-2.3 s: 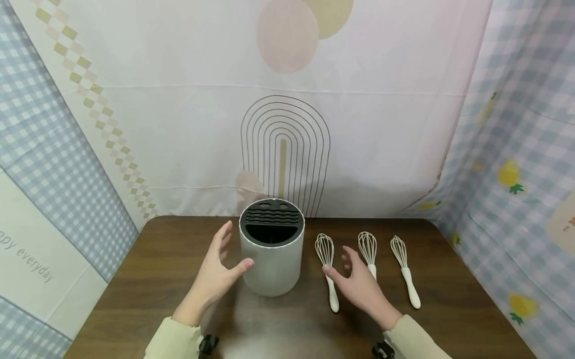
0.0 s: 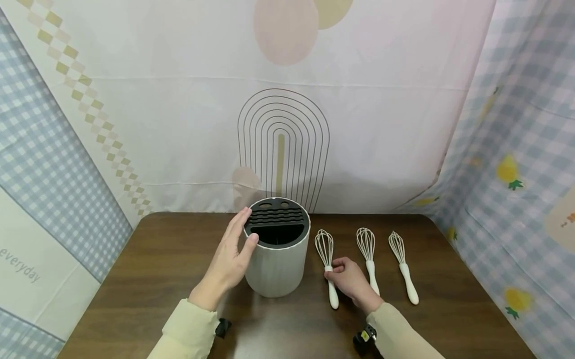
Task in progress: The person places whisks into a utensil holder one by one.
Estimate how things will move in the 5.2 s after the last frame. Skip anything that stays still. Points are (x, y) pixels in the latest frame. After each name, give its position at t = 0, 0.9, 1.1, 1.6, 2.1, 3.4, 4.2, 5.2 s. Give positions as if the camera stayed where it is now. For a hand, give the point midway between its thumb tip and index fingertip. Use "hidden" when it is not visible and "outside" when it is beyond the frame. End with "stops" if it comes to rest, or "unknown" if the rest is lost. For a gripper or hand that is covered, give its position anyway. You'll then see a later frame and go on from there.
white balloon whisk: (328, 267) (338, 240) (341, 228) (342, 215) (337, 205) (293, 221) (282, 233) (283, 232)
right hand: (331, 268) (340, 241) (342, 229) (342, 214) (337, 203) (300, 212) (297, 220) (367, 248)

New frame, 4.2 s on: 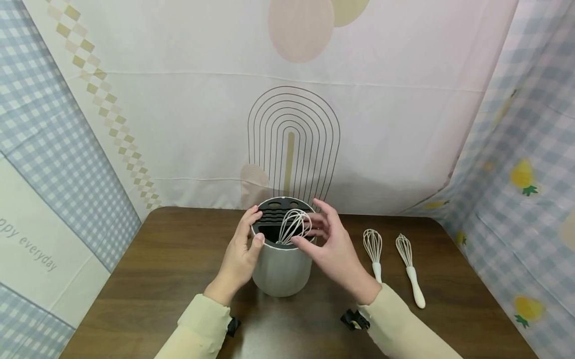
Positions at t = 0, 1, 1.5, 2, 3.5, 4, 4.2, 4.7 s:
white balloon whisk: (376, 265) (376, 265) (377, 265) (375, 265) (368, 228) (361, 214) (358, 209) (357, 207)
right hand: (306, 219) (374, 250) (378, 260) (379, 265) (365, 233) (358, 218) (356, 213) (350, 209)

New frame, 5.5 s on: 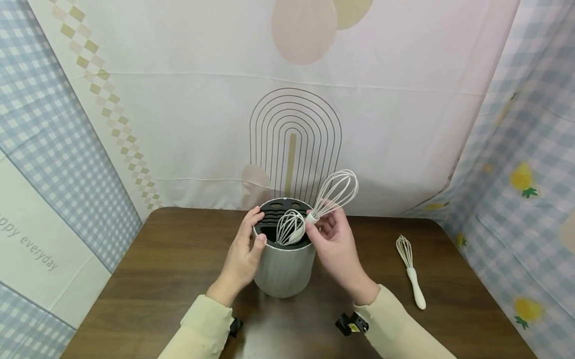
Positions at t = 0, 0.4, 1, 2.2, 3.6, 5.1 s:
white balloon whisk: (318, 212) (316, 215) (314, 221) (305, 225) stops
right hand: (314, 213) (312, 215) (312, 216) (309, 221) (408, 253) (413, 270)

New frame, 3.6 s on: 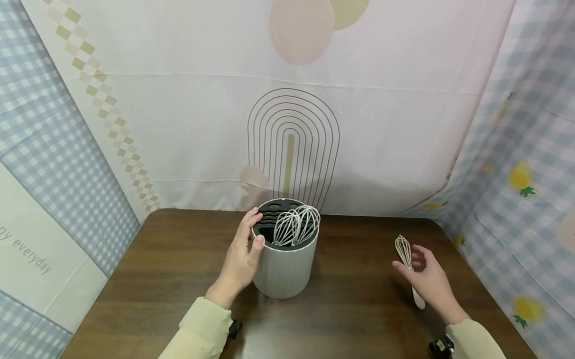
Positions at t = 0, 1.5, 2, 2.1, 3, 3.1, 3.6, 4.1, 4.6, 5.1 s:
narrow white whisk: (410, 269) (410, 267) (400, 249) (399, 243) (368, 210) (365, 206) (355, 200) (328, 206) (321, 213) (315, 215)
right hand: (407, 253) (412, 270) (401, 252) (399, 247) (362, 213) (360, 210) (349, 201) (323, 209) (316, 215) (324, 208)

